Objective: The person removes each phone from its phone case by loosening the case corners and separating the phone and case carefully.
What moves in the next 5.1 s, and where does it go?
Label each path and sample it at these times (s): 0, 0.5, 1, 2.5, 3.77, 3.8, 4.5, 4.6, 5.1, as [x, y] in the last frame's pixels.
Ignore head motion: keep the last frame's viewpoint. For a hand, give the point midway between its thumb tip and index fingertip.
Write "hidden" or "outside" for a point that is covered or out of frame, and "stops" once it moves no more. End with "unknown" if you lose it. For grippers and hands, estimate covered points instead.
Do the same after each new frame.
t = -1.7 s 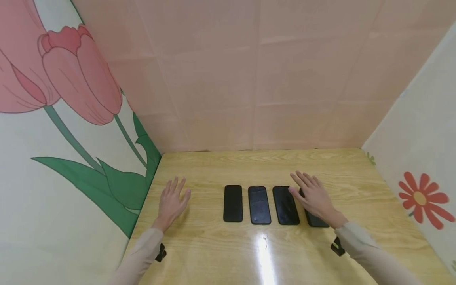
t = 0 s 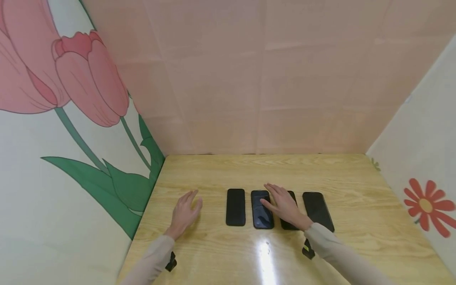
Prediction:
left hand: [208, 195] [212, 196] [218, 200] [235, 210] [237, 204] [237, 204] [241, 201] [242, 201] [242, 197]
right hand: [271, 193] [261, 195] [254, 196] [246, 198] [247, 192] [247, 192] [251, 188] [251, 187] [252, 183]

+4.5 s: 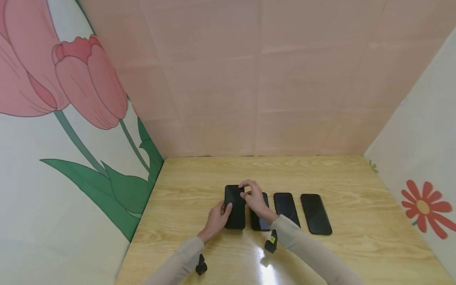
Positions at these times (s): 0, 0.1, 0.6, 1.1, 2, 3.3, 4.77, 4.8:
black smartphone: [235, 207] [235, 206] [236, 201] [240, 203] [236, 205] [230, 192] stops
black phone case: [235, 207] [235, 206] [236, 202] [240, 204] [236, 205] [230, 193] stops
left hand: [239, 203] [240, 203] [240, 199] [246, 200] [241, 201] [235, 189] stops

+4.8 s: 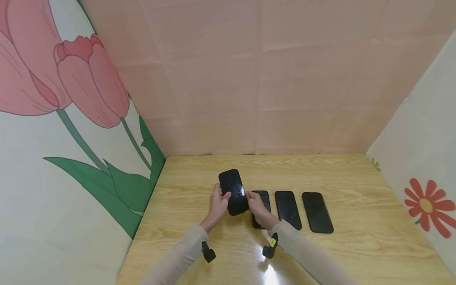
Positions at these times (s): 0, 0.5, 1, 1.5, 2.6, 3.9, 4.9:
black phone case: [234, 192] [232, 193] [231, 195] [232, 196] [231, 194] [231, 197] [224, 198]

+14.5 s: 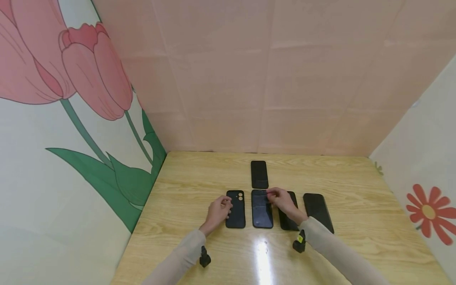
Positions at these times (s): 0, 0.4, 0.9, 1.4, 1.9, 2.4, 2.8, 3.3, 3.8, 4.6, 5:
smartphone in dark case: [261, 209] [261, 209] [261, 209] [263, 208] [262, 208] [262, 208] [262, 208] [258, 207] [254, 206] stops
left hand: [239, 201] [241, 202] [241, 203] [241, 203] [242, 204] [241, 204] [242, 203] [246, 201] [252, 200] [256, 198] [256, 198]
right hand: [277, 194] [275, 195] [274, 197] [274, 198] [275, 193] [277, 190] [276, 189] [273, 188] [269, 188] [266, 187] [265, 188]

